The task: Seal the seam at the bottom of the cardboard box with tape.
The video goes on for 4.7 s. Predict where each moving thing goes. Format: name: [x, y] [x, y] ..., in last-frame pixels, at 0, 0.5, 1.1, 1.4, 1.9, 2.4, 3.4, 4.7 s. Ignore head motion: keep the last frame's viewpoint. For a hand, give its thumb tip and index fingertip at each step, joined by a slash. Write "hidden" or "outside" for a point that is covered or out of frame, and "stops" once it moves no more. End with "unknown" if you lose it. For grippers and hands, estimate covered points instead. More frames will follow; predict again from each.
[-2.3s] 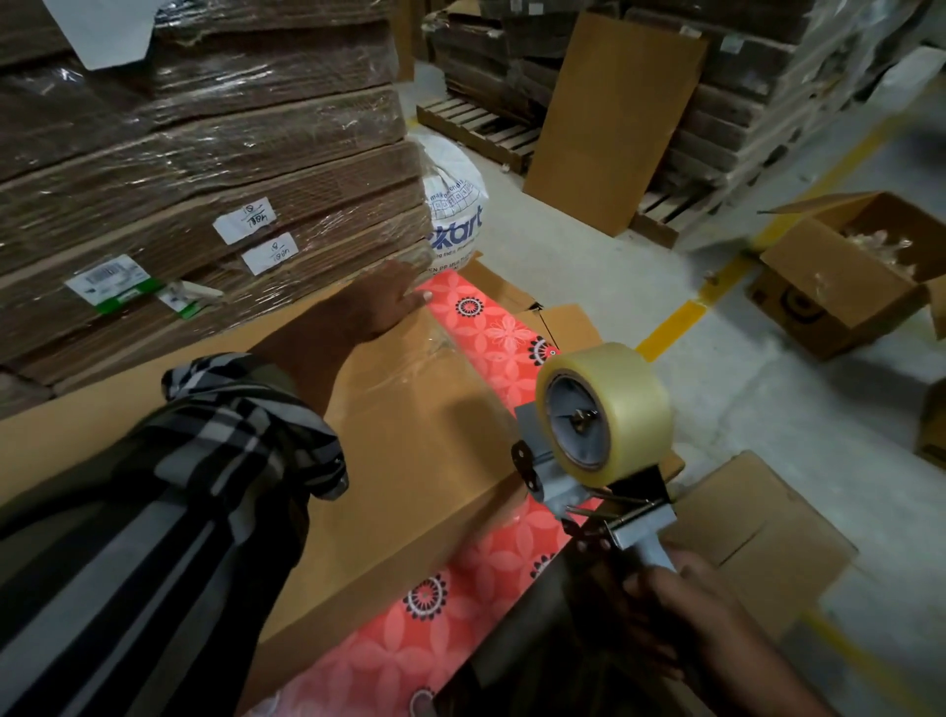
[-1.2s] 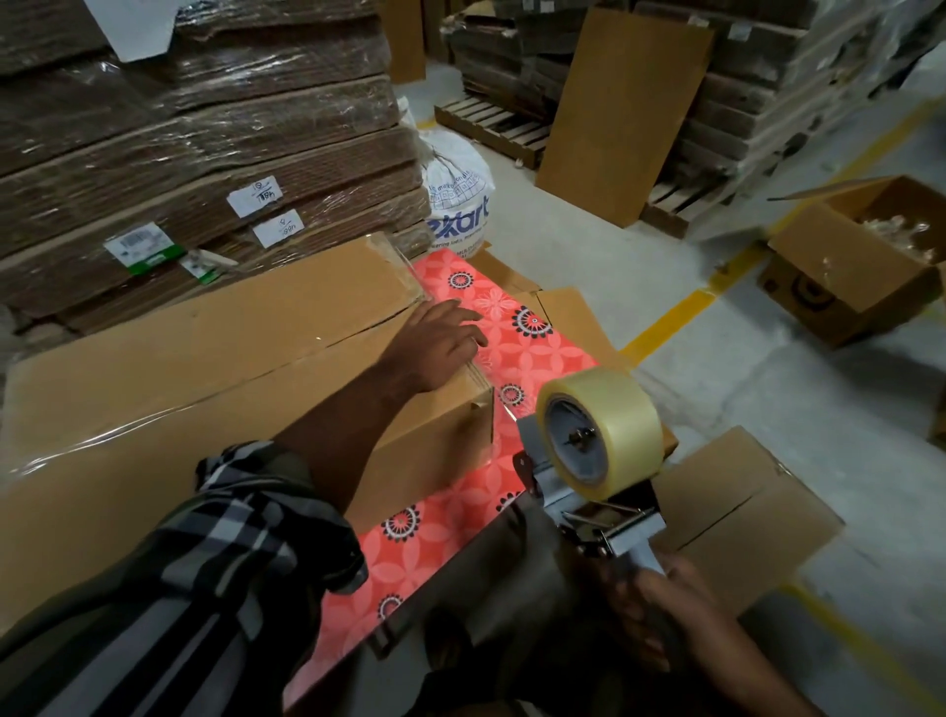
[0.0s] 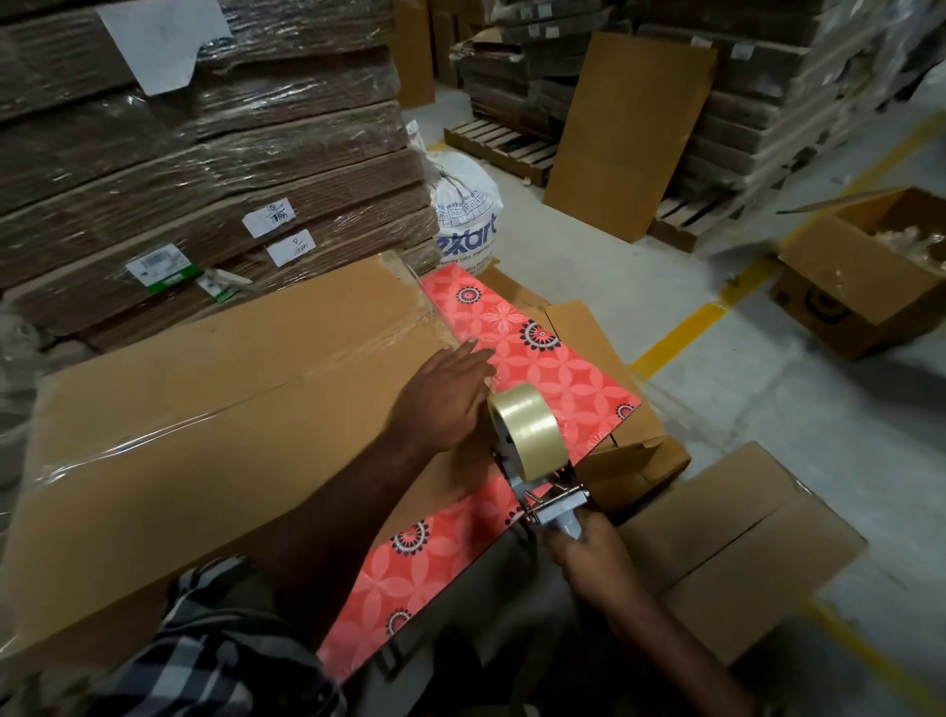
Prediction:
handheld tape dispenser with tape roll: [532, 458] [571, 472] [555, 377] [541, 378] [536, 370] stops
left hand: [480, 386]/[492, 371] [478, 375]/[487, 363] [479, 371]/[486, 359] [479, 371]/[487, 352] [476, 368]/[486, 346] [448, 365]/[469, 339] [453, 367]/[472, 346] [406, 337]/[404, 294]
right hand: [542, 531]/[544, 533] [580, 561]/[586, 573] [568, 418]/[592, 416] [551, 419]/[579, 411] [505, 410]/[501, 374] [460, 392]/[468, 356] [490, 447]/[485, 437] [434, 344]/[440, 328]

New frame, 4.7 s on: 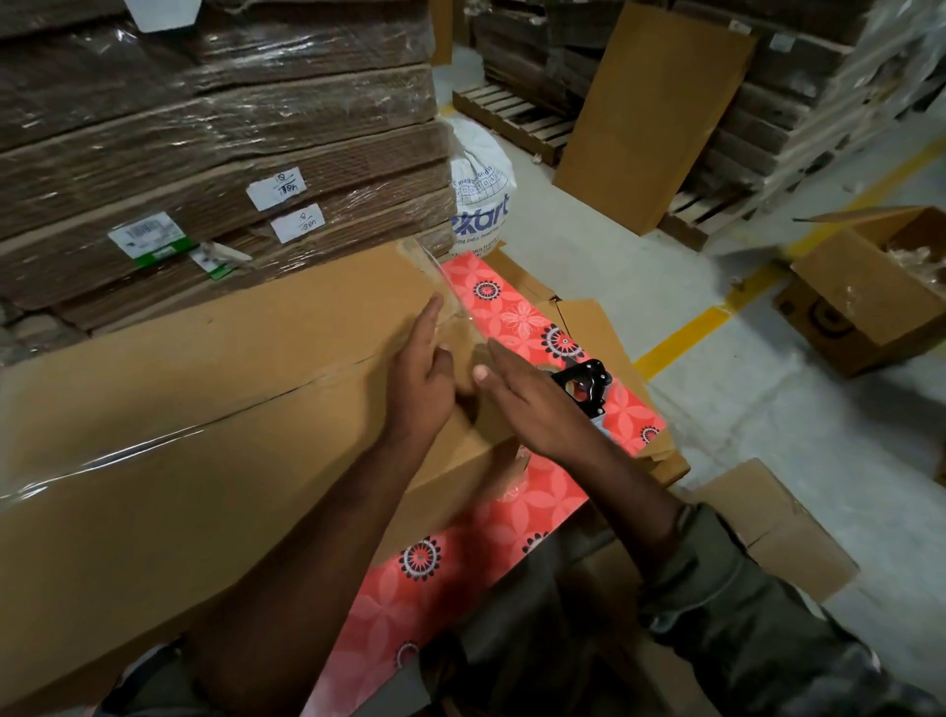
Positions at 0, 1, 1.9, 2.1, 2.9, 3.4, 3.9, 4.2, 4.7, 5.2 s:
taped brown cardboard box: [251, 436] [251, 436] [251, 436] [251, 436] [251, 436] [251, 436] [268, 436] [287, 438] [317, 493] [326, 493]
left hand: [444, 357]/[443, 305] [379, 349]/[360, 317] [376, 350]/[359, 316] [373, 349]/[359, 317] [210, 444]/[202, 400] [74, 493]/[69, 444] [54, 500]/outside [55, 520]/outside [123, 642]/[18, 643] [52, 552]/outside
right hand: [480, 371]/[482, 347] [388, 234]/[403, 272] [392, 278]/[415, 255] [416, 320]/[430, 281] [255, 442]/[274, 387] [229, 433]/[260, 386] [414, 345]/[439, 316] [437, 344]/[438, 342] [446, 341]/[431, 314] [419, 631]/[417, 628]

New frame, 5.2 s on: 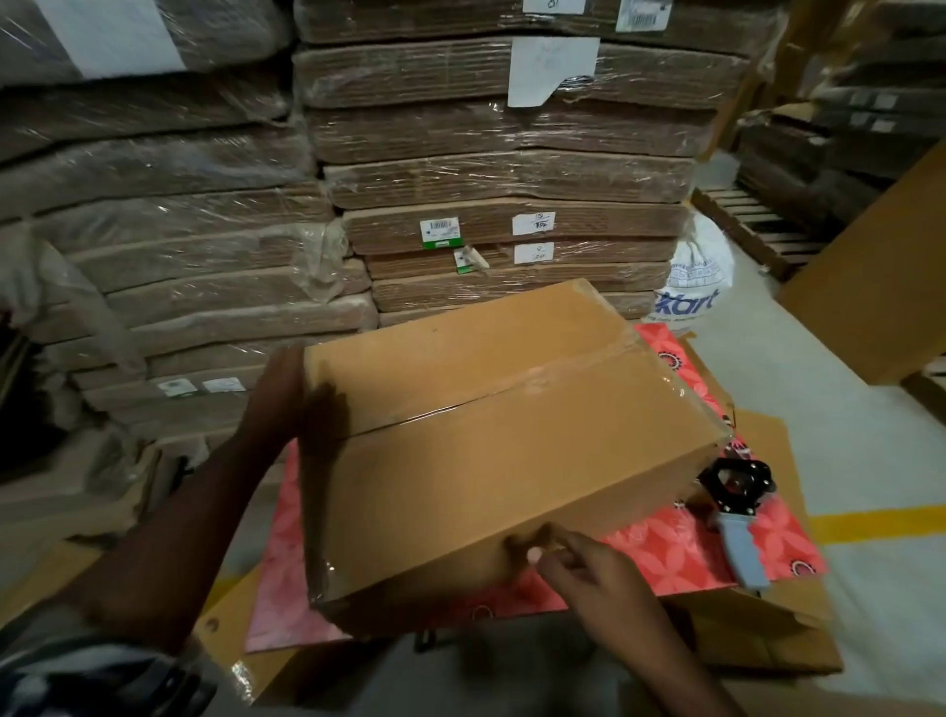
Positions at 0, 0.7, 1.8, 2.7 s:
taped brown cardboard box: [495, 436] [442, 391] [502, 388] [494, 412]
left hand: [334, 388]/[311, 367] [313, 391]/[297, 404] [394, 464]/[381, 467] [382, 497]/[370, 495]
right hand: [533, 556]/[531, 555] [512, 432]/[525, 421] [639, 453]/[655, 432] [643, 487]/[655, 462]

